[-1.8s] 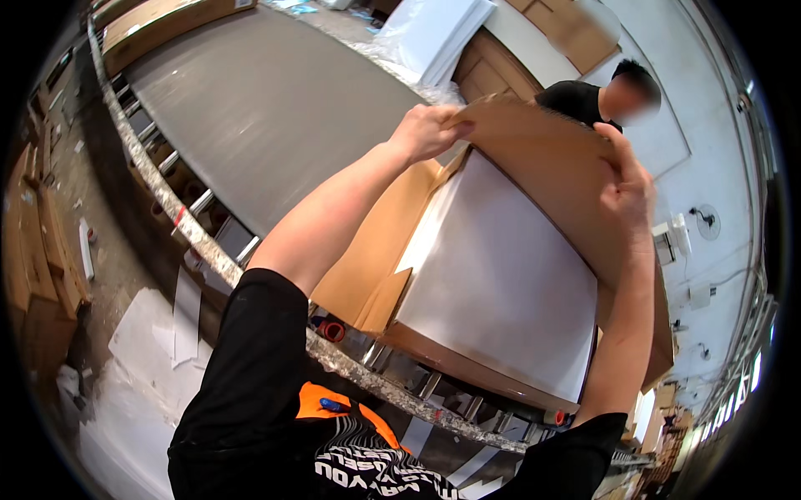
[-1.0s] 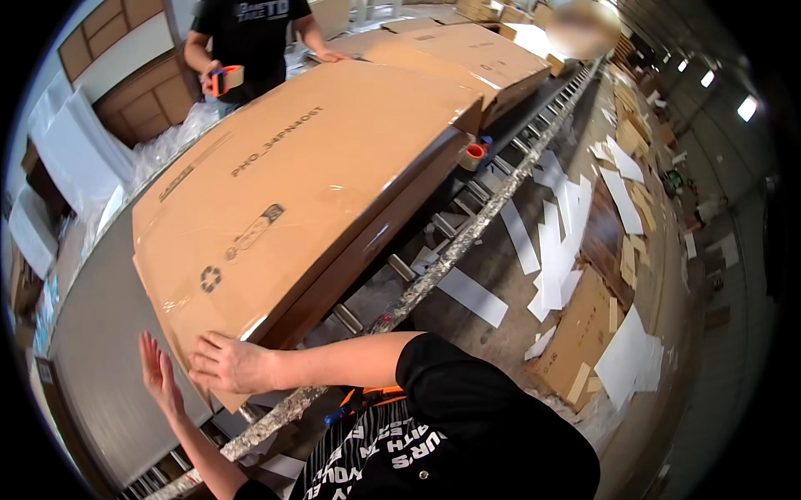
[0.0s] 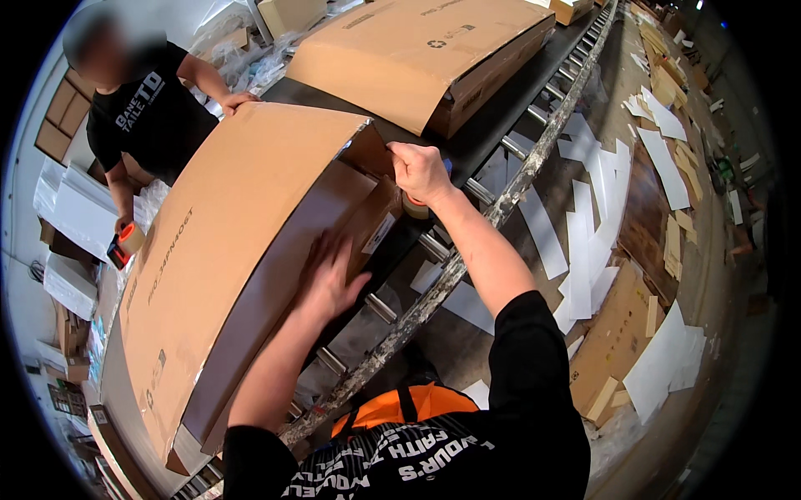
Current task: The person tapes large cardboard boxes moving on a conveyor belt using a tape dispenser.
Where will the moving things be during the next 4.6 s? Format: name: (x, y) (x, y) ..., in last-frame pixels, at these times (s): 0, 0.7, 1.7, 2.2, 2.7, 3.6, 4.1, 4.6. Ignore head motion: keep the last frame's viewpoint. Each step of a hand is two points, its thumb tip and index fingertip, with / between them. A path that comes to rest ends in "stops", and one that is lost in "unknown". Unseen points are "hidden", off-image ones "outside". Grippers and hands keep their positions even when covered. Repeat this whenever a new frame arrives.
large cardboard box: (250, 262) (250, 253) (258, 229) (256, 237) (244, 262) (228, 279) (212, 311) (214, 314)
blue and orange tape dispenser: (418, 204) (418, 204) (418, 204) (418, 204) (401, 194) (399, 283) (245, 315) (339, 386)
left hand: (366, 277)/(348, 233) (398, 210)/(375, 176) (329, 312)/(310, 264) (335, 301)/(311, 253) (344, 285)/(325, 238) (334, 303)/(293, 260) (288, 365)/(253, 334) (283, 371)/(249, 339)
right hand: (395, 153)/(389, 149) (406, 184)/(397, 180) (353, 267)/(346, 223) (437, 204)/(464, 194) (413, 188)/(400, 152) (400, 292)/(389, 270) (224, 316)/(231, 296) (349, 390)/(329, 365)

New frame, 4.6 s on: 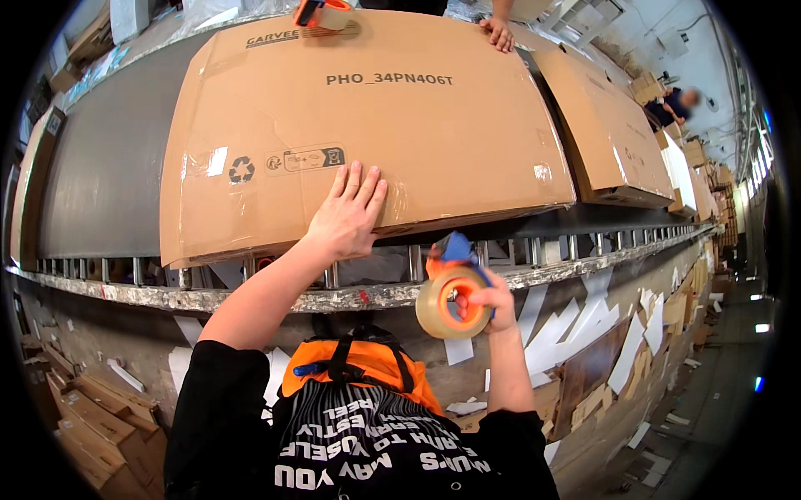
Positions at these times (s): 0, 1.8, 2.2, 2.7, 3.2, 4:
large cardboard box: (369, 131) (302, 130) (301, 129) (303, 129) (325, 128) (327, 135)
blue and orange tape dispenser: (453, 290) (327, 339) (288, 297) (251, 153) (301, 301) (366, 306)
left hand: (374, 236)/(381, 183) (270, 249)/(249, 193) (265, 262)/(253, 191) (275, 250)/(246, 182) (273, 251)/(286, 207) (338, 258)/(348, 263)
right hand: (473, 300)/(452, 267) (314, 313)/(334, 301) (317, 298)/(308, 264) (260, 157)/(287, 104) (298, 305)/(313, 286) (404, 315)/(367, 306)

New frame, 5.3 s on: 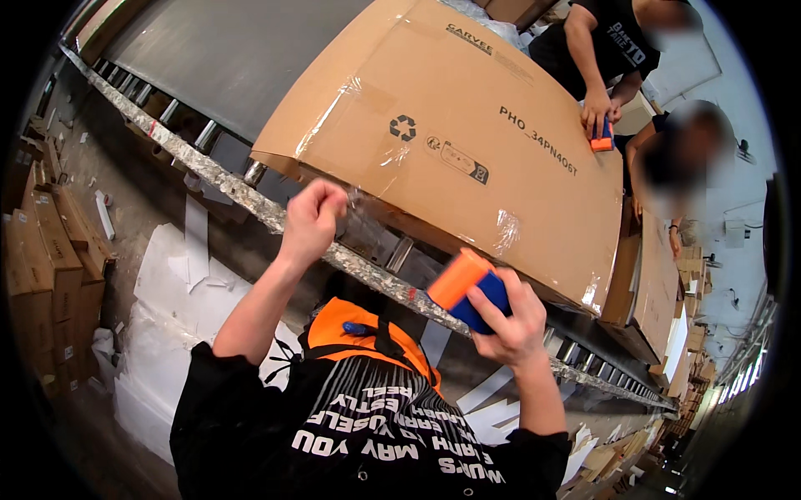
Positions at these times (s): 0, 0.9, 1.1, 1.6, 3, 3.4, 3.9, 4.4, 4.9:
large cardboard box: (463, 150) (491, 148) (507, 169) (526, 185) (483, 163) (480, 192) (472, 193) (478, 181) (461, 177)
blue and orange tape dispenser: (471, 291) (422, 218) (483, 249) (601, 331) (489, 228) (488, 243) (495, 258) (509, 281) (522, 293)
left hand: (340, 197)/(340, 206) (346, 167)/(352, 147) (325, 160)/(331, 137) (521, 290)/(539, 252) (398, 77)/(387, 47) (435, 27)/(430, 15) (434, 22)/(419, 18) (393, 33)/(382, 30) (347, 51)/(324, 48)
right hand: (481, 320)/(473, 288) (388, 241)/(386, 232) (441, 270)/(441, 257) (587, 341)/(589, 325) (485, 247)/(514, 225) (482, 272)/(505, 258) (485, 285)/(505, 270) (503, 295)/(525, 274) (526, 302)/(540, 276)

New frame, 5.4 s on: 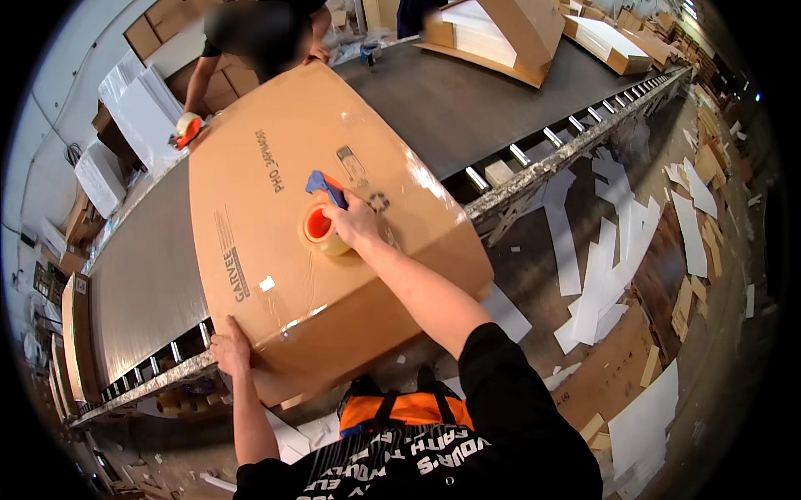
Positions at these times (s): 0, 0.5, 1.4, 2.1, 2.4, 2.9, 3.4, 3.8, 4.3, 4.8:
large cardboard box: (319, 225) (313, 222) (306, 164) (327, 147) (319, 147) (274, 156) (273, 164) (285, 160) stops
blue and orange tape dispenser: (325, 220) (301, 170) (301, 170) (301, 170) (301, 170) (310, 172) (378, 138) (442, 240) (429, 193) (423, 203)
left hand: (229, 316)/(220, 341) (292, 349)/(257, 314) (302, 254)/(292, 229) (353, 227)/(361, 172) (355, 230)/(364, 176) (400, 209)/(395, 173) (385, 224)/(377, 170) (376, 222)/(384, 166) (378, 223)/(389, 168) (379, 230)/(402, 177)
right hand: (325, 208)/(336, 203) (424, 248)/(412, 212) (390, 197)/(409, 187) (418, 183)/(423, 175) (408, 146)/(396, 150) (325, 169)/(334, 160) (392, 138)/(398, 130) (460, 245)/(447, 223) (463, 200)/(436, 186) (455, 216)/(436, 191)

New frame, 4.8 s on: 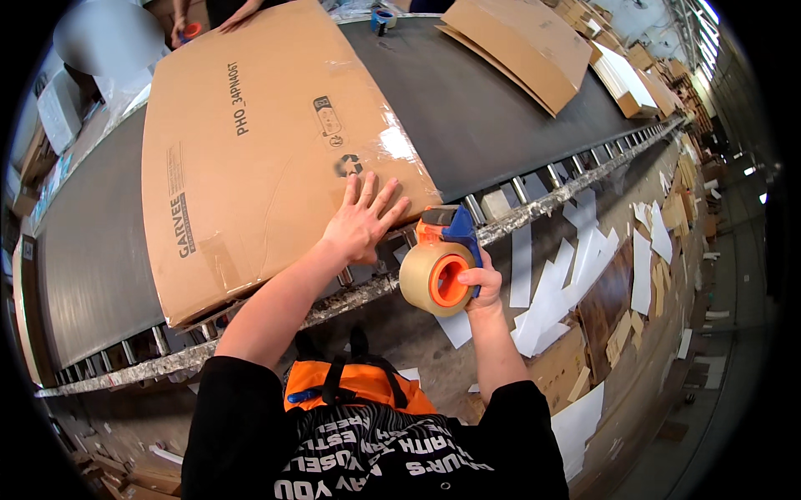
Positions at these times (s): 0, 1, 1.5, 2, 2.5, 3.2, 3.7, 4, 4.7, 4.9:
large cardboard box: (275, 156) (280, 187) (280, 187) (280, 187) (281, 181) (279, 156) (263, 154) (263, 157) (257, 158) (266, 160)
blue and orange tape dispenser: (441, 265) (448, 344) (437, 382) (407, 372) (416, 324) (417, 262) (419, 243) (409, 275) (421, 230) (433, 288)
left hand: (366, 252)/(405, 199) (440, 320)/(439, 304) (427, 352)/(406, 344) (398, 269)/(401, 276) (300, 259)/(304, 208) (343, 247)/(346, 194) (347, 247)/(355, 192) stops
right hand: (465, 277)/(446, 236) (466, 349)/(443, 300) (461, 383)/(431, 332) (426, 372)/(380, 344) (424, 341)/(410, 304) (434, 277)/(422, 231) (416, 229)/(416, 217) (397, 255)/(403, 248) (414, 220)/(421, 202) (435, 282)/(434, 266)

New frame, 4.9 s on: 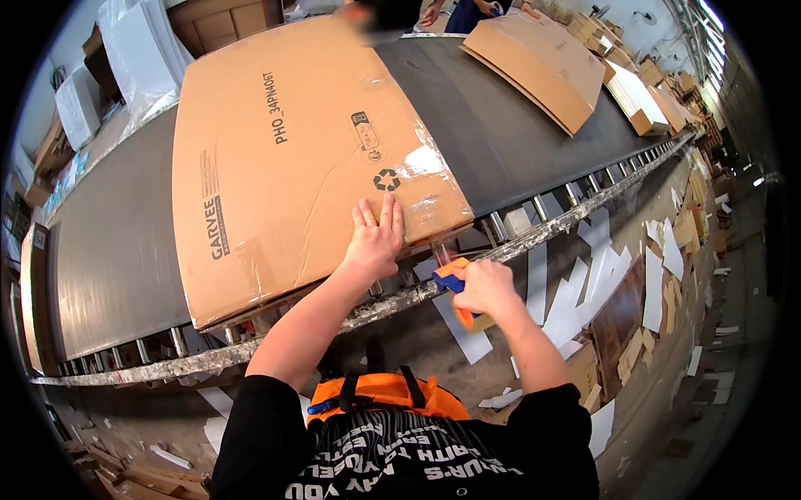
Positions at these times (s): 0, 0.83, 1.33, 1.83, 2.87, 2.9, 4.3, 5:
large cardboard box: (307, 169) (300, 161) (310, 165) (314, 168) (263, 175) (257, 177) (312, 169) (340, 149)
blue and orange tape dispenser: (463, 297) (438, 167) (485, 340) (498, 330) (259, 296) (247, 284) (504, 229) (369, 300)
left hand: (382, 260)/(391, 203) (390, 256)/(406, 204) (388, 258)/(405, 204) (371, 257)/(387, 208) (250, 320)/(219, 266) (251, 321)/(216, 265) (232, 325)/(209, 262) (437, 244)/(437, 240)
right hand: (463, 293)/(461, 278) (438, 164)/(436, 143) (485, 337)/(474, 316) (519, 345)/(517, 283) (260, 300)/(263, 242) (248, 287)/(248, 232) (519, 226)/(497, 210) (379, 306)/(394, 278)

